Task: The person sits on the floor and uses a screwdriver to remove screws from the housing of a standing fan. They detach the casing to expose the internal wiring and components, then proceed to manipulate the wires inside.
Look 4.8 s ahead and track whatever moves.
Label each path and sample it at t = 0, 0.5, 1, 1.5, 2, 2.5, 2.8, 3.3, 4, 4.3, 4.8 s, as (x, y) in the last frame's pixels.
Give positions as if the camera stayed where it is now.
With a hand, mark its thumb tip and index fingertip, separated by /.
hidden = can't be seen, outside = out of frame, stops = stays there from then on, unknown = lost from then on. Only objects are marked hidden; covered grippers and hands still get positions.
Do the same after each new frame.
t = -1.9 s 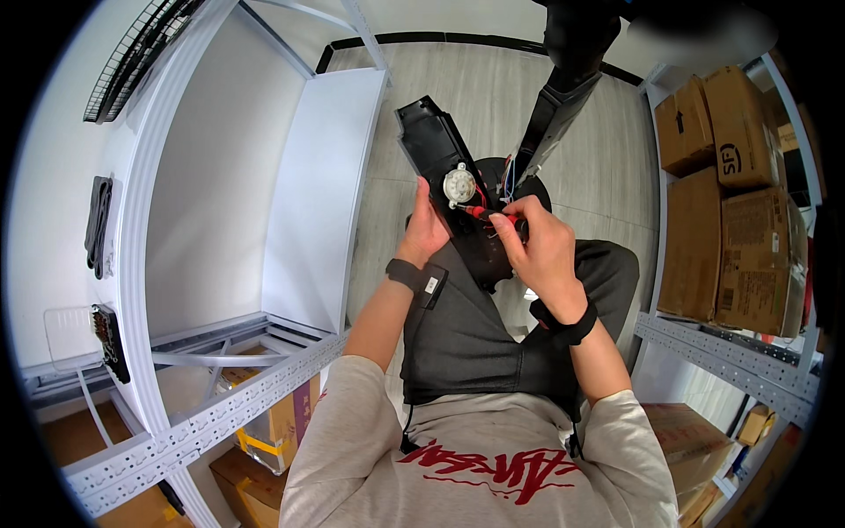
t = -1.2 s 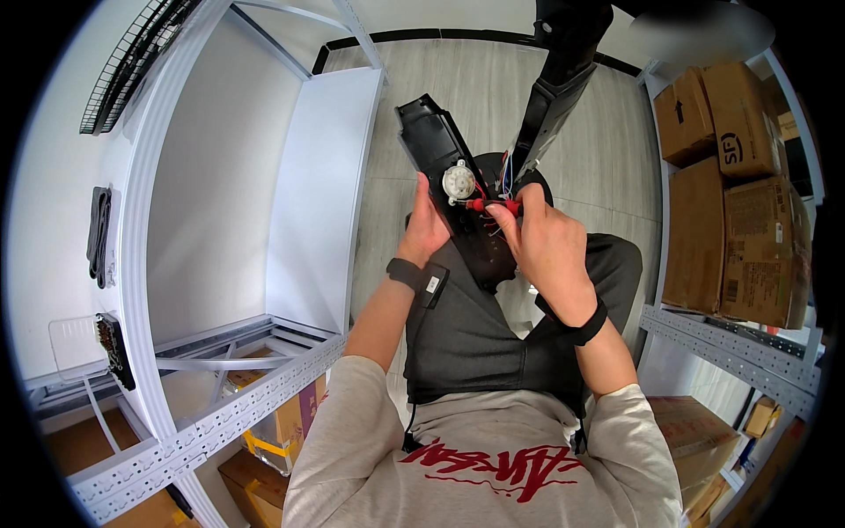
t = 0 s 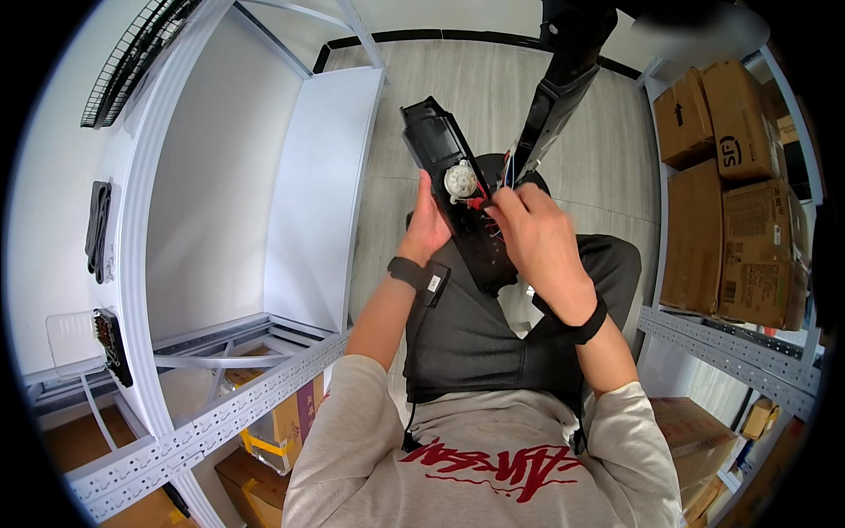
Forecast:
black plastic fan control panel housing: (461, 195) (463, 196) (465, 197) (466, 197) (474, 204) (478, 207) (479, 209) (477, 214) (480, 209) stops
red and black screwdriver: (491, 203) (492, 201) (499, 201) (496, 199) (505, 180) (505, 182) (503, 184) (521, 186) (528, 187) (522, 183) (510, 174)
left hand: (421, 168)/(467, 165) (425, 167)/(471, 166) (425, 166)/(472, 167) (425, 167)/(473, 168) (435, 167)/(476, 164) (443, 177)/(447, 156) (451, 179)/(460, 169) (449, 179)/(453, 169) (460, 182)/(444, 152) stops
right hand: (498, 216)/(507, 201) (488, 212)/(500, 200) (508, 209)/(512, 200) (507, 207)/(504, 197) (515, 189)/(516, 180) (513, 191)/(514, 182) (511, 191)/(510, 183) (526, 192)/(528, 184) (536, 194)/(535, 187) (530, 190)/(530, 185) (518, 182)/(513, 174)

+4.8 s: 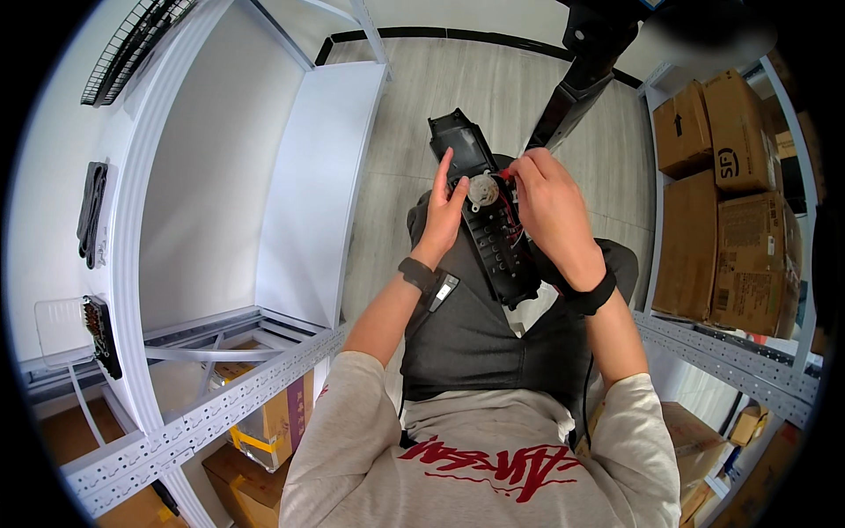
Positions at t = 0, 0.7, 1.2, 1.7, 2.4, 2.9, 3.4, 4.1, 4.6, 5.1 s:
left hand: (468, 181)/(450, 150) (468, 184)/(452, 154) (469, 183)/(452, 152) (469, 183)/(450, 151) (470, 184)/(451, 151) (471, 184)/(452, 151) (470, 184)/(451, 151) (471, 184)/(452, 151) (468, 180)/(464, 159) (463, 179)/(467, 172)
right hand: (527, 182)/(522, 174) (509, 167)/(523, 163) (514, 163)/(530, 162) (521, 177)/(529, 168) (505, 167)/(522, 157) (508, 172)/(523, 163) (523, 174)/(527, 160) stops

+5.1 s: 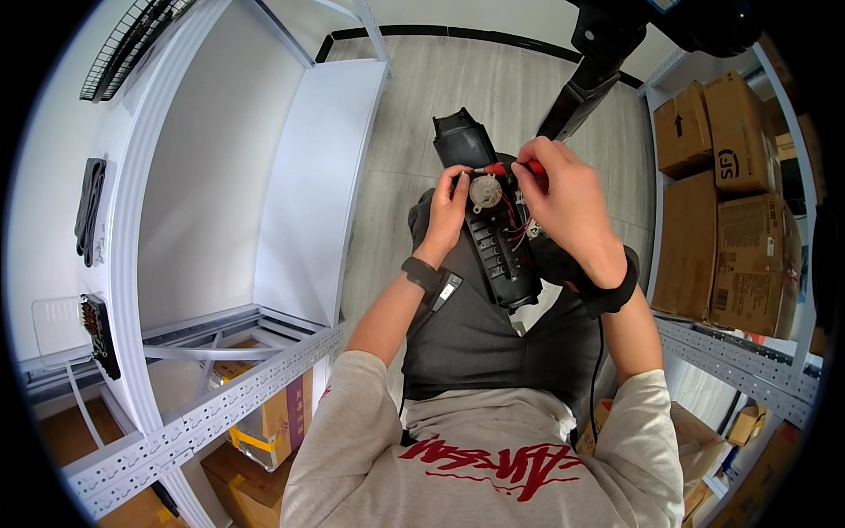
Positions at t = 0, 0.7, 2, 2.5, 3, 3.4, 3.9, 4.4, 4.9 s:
red and black screwdriver: (520, 168) (554, 207) (532, 218) (529, 222) (519, 222) (529, 217) (522, 218) (522, 216) (528, 216)
left hand: (465, 177)/(470, 170) (468, 180)/(453, 149) stops
right hand: (523, 168)/(531, 161) (558, 206)/(568, 201) (537, 226)/(542, 219) (536, 231)/(540, 227) (523, 236)/(531, 227) (525, 223)/(542, 215) (523, 232)/(528, 220) (521, 229)/(529, 217) (529, 220)/(538, 216)

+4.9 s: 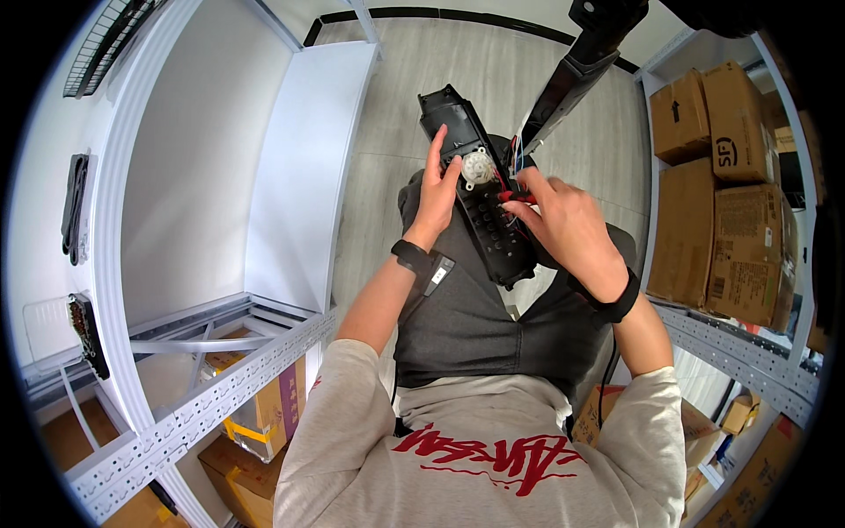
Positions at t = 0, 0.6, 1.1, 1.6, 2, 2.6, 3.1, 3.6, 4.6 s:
red and black screwdriver: (524, 197) (521, 194) (524, 193) (537, 189) (519, 158) (540, 173) (565, 241) (566, 257) (561, 266)
left hand: (462, 160)/(444, 127) (462, 160)/(445, 127) (463, 160)/(446, 128) (460, 159)/(449, 131) (464, 159)/(466, 143) (454, 157)/(454, 144) (456, 156)/(430, 125) (451, 155)/(423, 127) (450, 154)/(422, 128)
right hand: (525, 201)/(535, 196) (520, 205)/(526, 191) (529, 205)/(534, 190) (538, 193)/(544, 184) (525, 162)/(529, 156) (546, 177)/(550, 172) (571, 243)/(577, 238) (570, 258)/(576, 254) (569, 275)/(572, 269)

